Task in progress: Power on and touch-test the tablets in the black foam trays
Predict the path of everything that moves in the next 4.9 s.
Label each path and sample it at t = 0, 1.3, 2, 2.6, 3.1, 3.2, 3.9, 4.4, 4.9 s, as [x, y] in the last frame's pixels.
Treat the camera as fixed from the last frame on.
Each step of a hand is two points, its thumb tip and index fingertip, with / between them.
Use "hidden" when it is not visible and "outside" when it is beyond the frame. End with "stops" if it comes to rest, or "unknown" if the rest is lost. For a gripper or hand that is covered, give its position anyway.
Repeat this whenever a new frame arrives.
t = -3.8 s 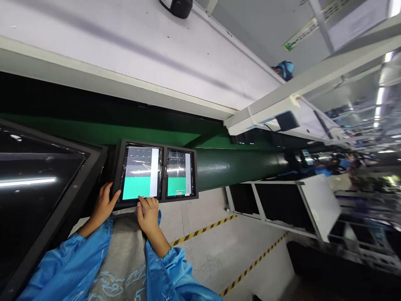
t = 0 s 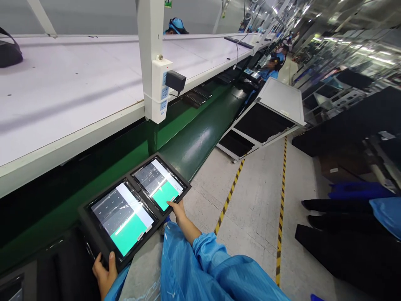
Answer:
black foam tray with two tablets: [137, 207] [136, 201] [138, 200] [138, 200] [138, 199] [137, 198] [138, 198] [135, 200] [142, 198]
left hand: [112, 255]/[103, 252] [107, 254]/[100, 249] [107, 253]/[101, 249] [106, 250]/[100, 248] [106, 249]/[100, 247] [106, 249]/[100, 247] [106, 250]/[100, 249] [101, 245]/[91, 242] [97, 210]/[82, 212]

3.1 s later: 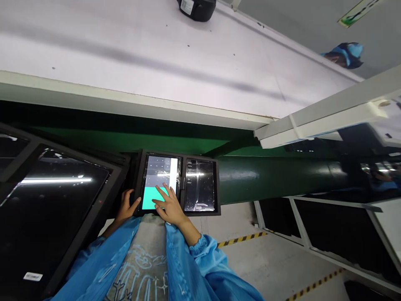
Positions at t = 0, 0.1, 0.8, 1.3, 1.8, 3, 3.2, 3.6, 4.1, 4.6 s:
left hand: [139, 197]/[135, 190] [139, 198]/[134, 190] [138, 198]/[134, 191] [140, 193]/[134, 183] [153, 167]/[143, 157] [165, 206]/[167, 196] [167, 199]/[168, 188] [151, 201]/[141, 189] [153, 205]/[134, 193] [149, 188]/[137, 177]
right hand: [157, 206]/[151, 201] [155, 210]/[149, 205] [155, 214]/[150, 209] [206, 188]/[215, 182] [210, 168]/[222, 163] [213, 168]/[220, 163] stops

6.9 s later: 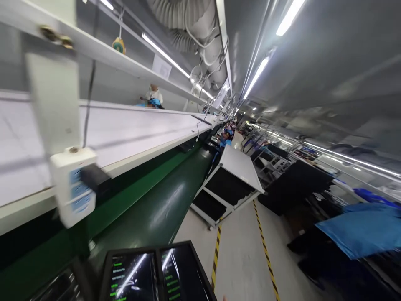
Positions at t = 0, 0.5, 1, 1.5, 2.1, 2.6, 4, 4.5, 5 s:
black foam tray with two tablets: [158, 278] [148, 187] [137, 175] stops

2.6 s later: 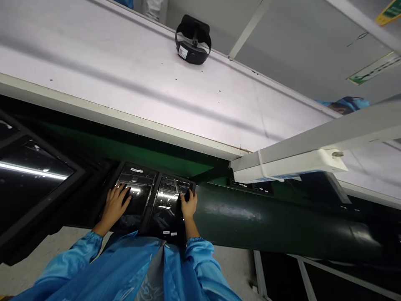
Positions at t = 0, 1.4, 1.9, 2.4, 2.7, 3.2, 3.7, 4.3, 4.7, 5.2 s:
left hand: [129, 195]/[130, 188] [103, 218]/[101, 212] [113, 217]/[111, 207] [124, 206]/[122, 195] [136, 188]/[137, 182] [110, 236]/[110, 223] [106, 231]/[93, 216] [108, 219]/[96, 207] [108, 216]/[96, 205] [108, 216]/[97, 205]
right hand: [183, 193]/[189, 189] [155, 213]/[155, 203] [184, 232]/[185, 224] [179, 232]/[178, 225] [180, 234]/[178, 227] [175, 214]/[174, 207] [167, 234]/[178, 213] [170, 227]/[179, 208] [182, 206]/[185, 197] [180, 195]/[182, 186]

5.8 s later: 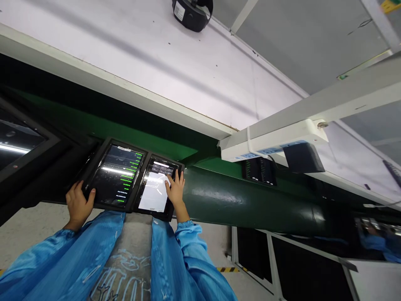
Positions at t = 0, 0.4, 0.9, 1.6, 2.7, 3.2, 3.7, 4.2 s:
right hand: [166, 182]/[166, 175] [166, 174]/[172, 164] [171, 181]/[180, 170] [176, 183]/[186, 175] [163, 192]/[176, 183] [172, 191]/[180, 185] [169, 181]/[184, 176] [169, 188]/[181, 178]

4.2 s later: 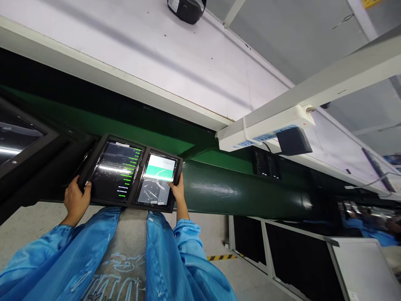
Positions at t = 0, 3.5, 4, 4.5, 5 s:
black foam tray with two tablets: [137, 176] [237, 159] stops
left hand: [91, 183]/[78, 176] [139, 180]/[135, 174] [146, 155]/[148, 148] [113, 173]/[106, 161] [98, 188]/[93, 179]
right hand: [170, 181]/[181, 171] [195, 183]/[193, 182] [177, 173]/[181, 168] [177, 174]/[180, 167] [177, 181]/[181, 174]

